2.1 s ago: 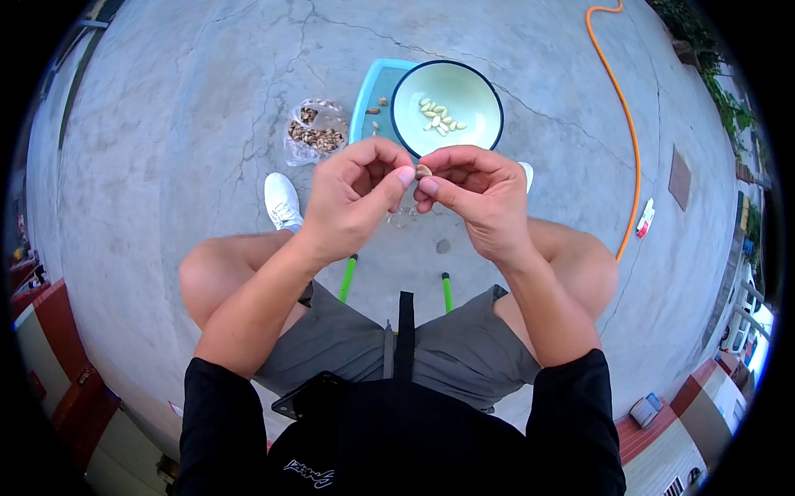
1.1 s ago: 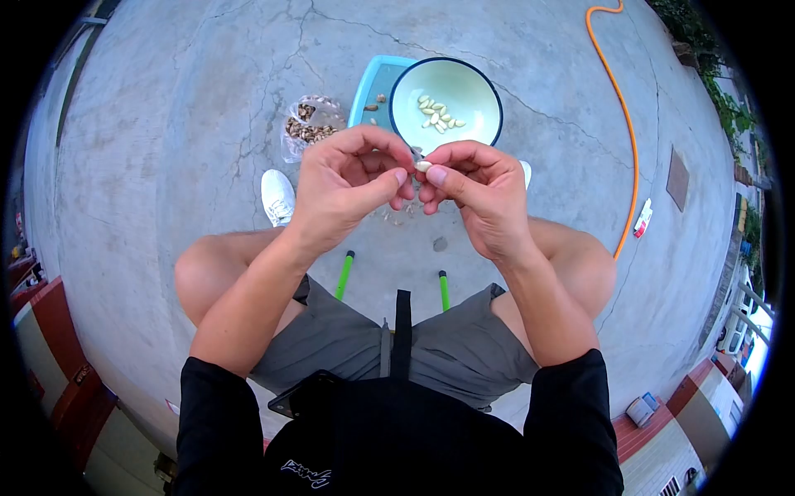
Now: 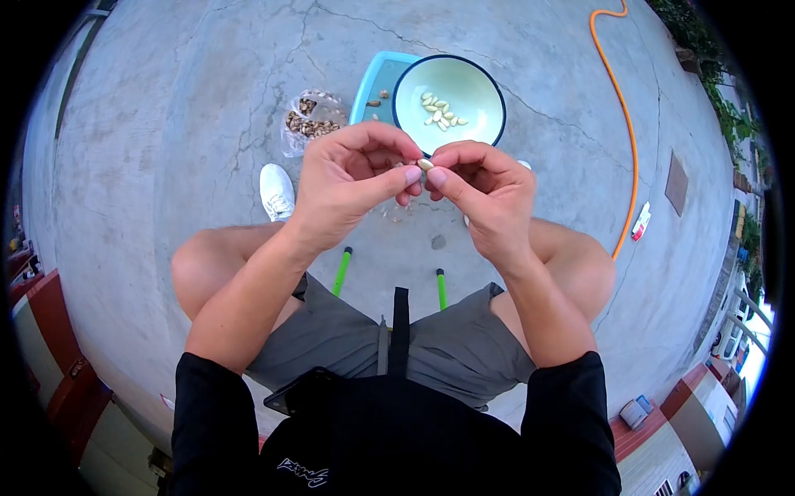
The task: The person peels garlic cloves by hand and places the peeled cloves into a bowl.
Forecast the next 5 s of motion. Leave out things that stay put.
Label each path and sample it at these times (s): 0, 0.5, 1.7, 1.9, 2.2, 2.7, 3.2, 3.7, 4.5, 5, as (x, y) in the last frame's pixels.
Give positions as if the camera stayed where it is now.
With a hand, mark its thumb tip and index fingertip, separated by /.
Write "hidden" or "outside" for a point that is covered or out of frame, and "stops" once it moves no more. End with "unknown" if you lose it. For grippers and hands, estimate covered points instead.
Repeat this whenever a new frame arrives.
garlic clove: (425, 165) (421, 169) (423, 171) (422, 176) (426, 176) (469, 127) (454, 94) (454, 94) hidden hidden
left hand: (413, 165)/(417, 150) (407, 167)/(409, 159) (409, 174)/(406, 162) (410, 173)/(408, 164) (404, 168)/(404, 162) (399, 177)/(407, 172) (419, 197)/(421, 202) (418, 234)/(413, 216) (385, 265)/(388, 254) (387, 260)/(391, 246)
right hand: (438, 171)/(437, 158) (431, 178)/(432, 164) (424, 181)/(427, 161) (425, 181)/(424, 162) (435, 175)/(420, 155) (479, 124)/(476, 121) (493, 117)/(481, 128) (438, 133)/(431, 123) (375, 89)/(372, 89) (363, 91)/(365, 93)

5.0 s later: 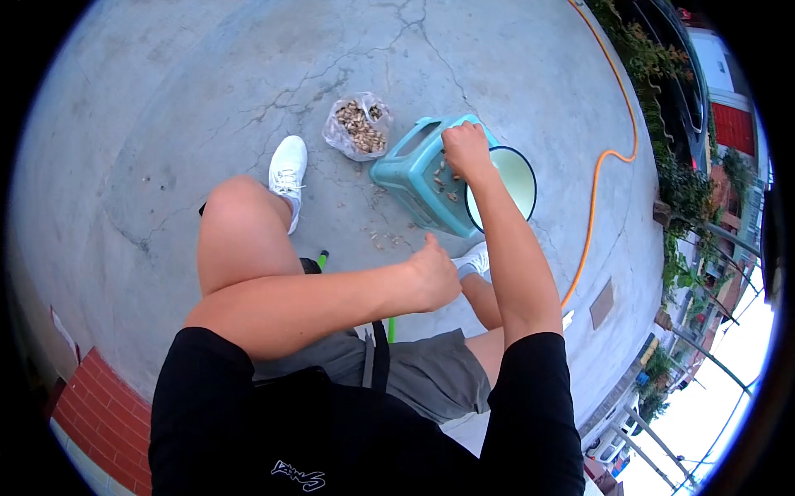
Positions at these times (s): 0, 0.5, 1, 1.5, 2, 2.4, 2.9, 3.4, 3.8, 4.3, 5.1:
garlic clove: hidden hidden (505, 193) (515, 238) hidden hidden hidden hidden (514, 260) (518, 238) (517, 263)
left hand: (428, 288)/(429, 278) (435, 283)/(434, 275) (472, 234)/(472, 227) (507, 239)/(502, 236) (501, 241)/(494, 248) (496, 253)/(493, 250) (488, 269)/(493, 260) (488, 272)/(488, 265) (518, 256)/(514, 256) (522, 233)/(517, 235) (522, 252)/(519, 252)
right hand: (453, 142)/(452, 143) (448, 143)/(450, 141) (516, 191)/(517, 184) (520, 241)/(519, 234) (516, 242)/(514, 233) (507, 262)/(503, 259) (482, 271)/(486, 258) (498, 271)/(498, 262) (521, 263)/(518, 261) (521, 244)/(524, 246) (530, 269)/(527, 263)

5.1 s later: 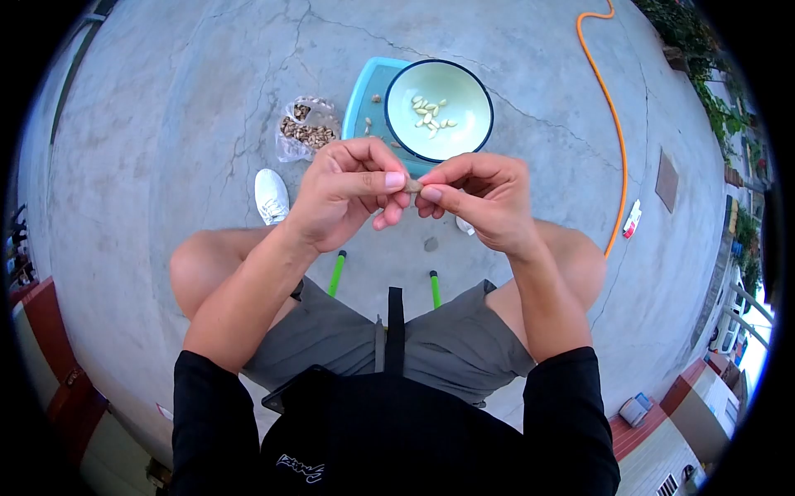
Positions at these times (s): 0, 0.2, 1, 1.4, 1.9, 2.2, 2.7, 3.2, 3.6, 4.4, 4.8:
garlic clove: (412, 186) (413, 193) (414, 195) (415, 194) (420, 195) (420, 197) (420, 210) (419, 192) (415, 190) stops
left hand: (394, 172)/(395, 174) (395, 177)/(396, 179) (396, 185)/(400, 185) (398, 180)/(403, 181) (404, 186)/(412, 184) (404, 187)/(413, 184) (404, 196)/(411, 196) (402, 184)/(410, 182) (402, 181)/(410, 177) (402, 182)/(407, 178) (401, 186)/(404, 181)
right hand: (431, 185)/(425, 179) (430, 190)/(426, 186) (432, 195)/(429, 189) (432, 193)/(433, 188) (437, 184)/(434, 183) (436, 187)/(439, 187) (438, 201)/(443, 198) (438, 183)/(441, 165) (427, 195)/(429, 186) stops

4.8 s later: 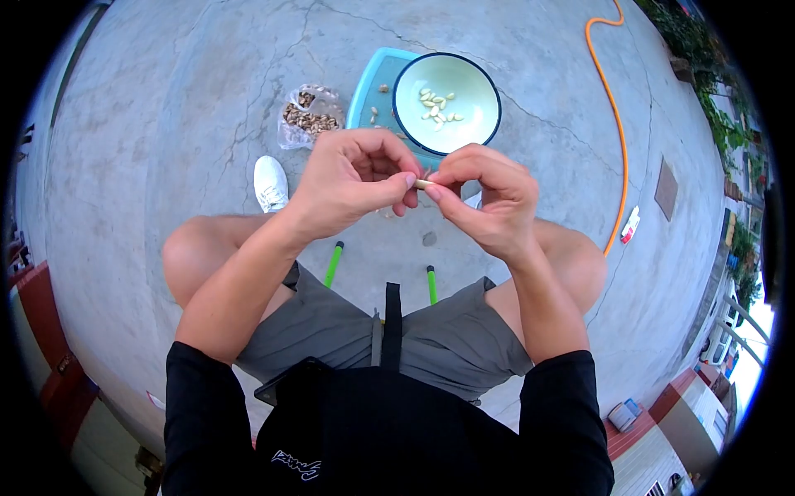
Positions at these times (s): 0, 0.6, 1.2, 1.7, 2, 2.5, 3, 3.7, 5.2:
left hand: (411, 175)/(415, 170) (410, 173)/(409, 166) (415, 174)/(414, 163) (412, 174)/(415, 165) (414, 180)/(414, 170) (409, 180)/(409, 173) (416, 172)/(417, 171) (413, 161)/(410, 164) (381, 270)/(384, 265)
right hand: (434, 186)/(441, 180) (433, 187)/(431, 169) (429, 192)/(429, 170) (434, 187)/(429, 168) (434, 182)/(431, 165) (432, 188)/(431, 169) (441, 178)/(438, 159) (437, 182)/(439, 174) (372, 131)/(367, 118)

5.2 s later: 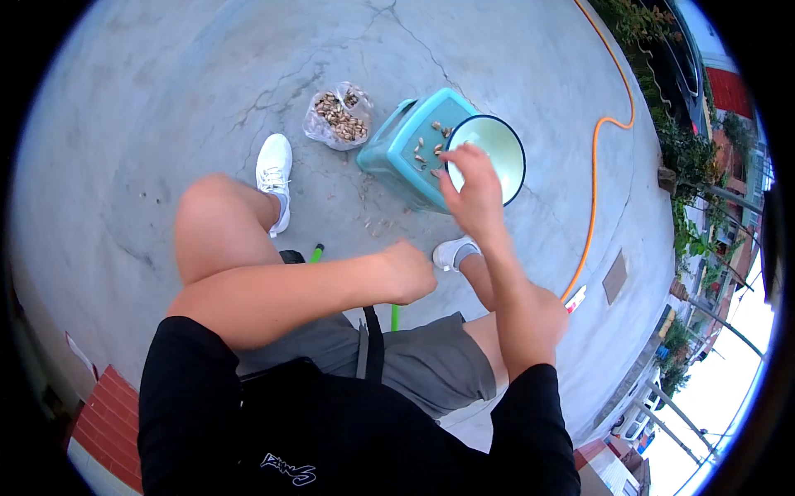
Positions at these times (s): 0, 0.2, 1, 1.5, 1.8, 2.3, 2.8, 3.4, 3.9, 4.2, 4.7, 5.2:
left hand: (400, 287)/(400, 284) (404, 280)/(405, 278) (408, 280)/(409, 271) (413, 280)/(411, 275) (408, 271)/(410, 266) (419, 273)/(415, 267) (409, 270)/(410, 264) (413, 271)/(413, 265) (411, 273)/(415, 267) (415, 272)/(417, 266) (411, 267)/(414, 262) (417, 245)/(417, 240)
right hand: (446, 170)/(447, 157) (445, 132)/(445, 128) (426, 130)/(427, 133) (433, 135)/(435, 137) (432, 135)/(433, 138) (450, 140)/(444, 133) (426, 135)/(426, 133) (442, 158)/(451, 126) (427, 146)/(429, 139) (421, 142)/(424, 145) (424, 139)/(424, 140) (450, 133)/(455, 130)

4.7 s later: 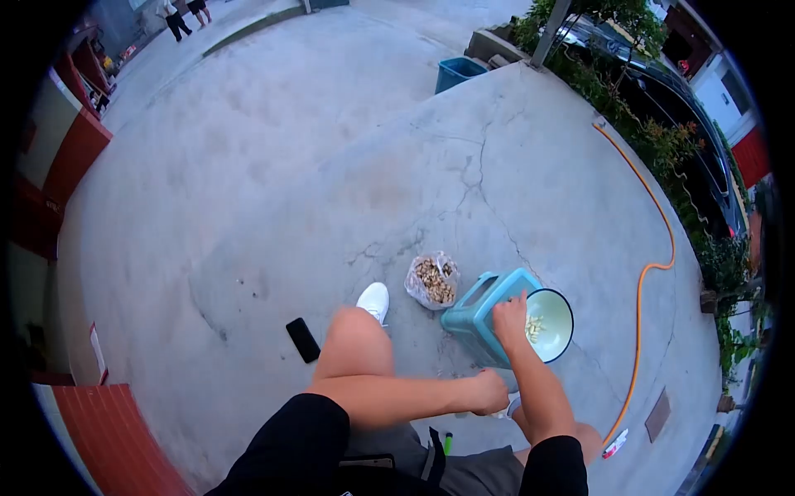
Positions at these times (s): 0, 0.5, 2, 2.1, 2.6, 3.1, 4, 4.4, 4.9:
garlic clove: hidden (519, 306) (552, 365) stops
left hand: (482, 402)/(484, 399) (491, 385)/(490, 382) (552, 361)/(550, 360) (552, 362)/(551, 361) (552, 360)/(554, 357) (552, 359)/(550, 360) (535, 363)/(539, 360) (542, 365)/(541, 362) (545, 366)/(544, 361)
right hand: (502, 310)/(502, 310) (524, 308)/(527, 306) (552, 371)/(556, 369) (553, 372)/(557, 370) (558, 368)/(559, 361) (560, 370)/(558, 364) (554, 370)/(553, 369) stops

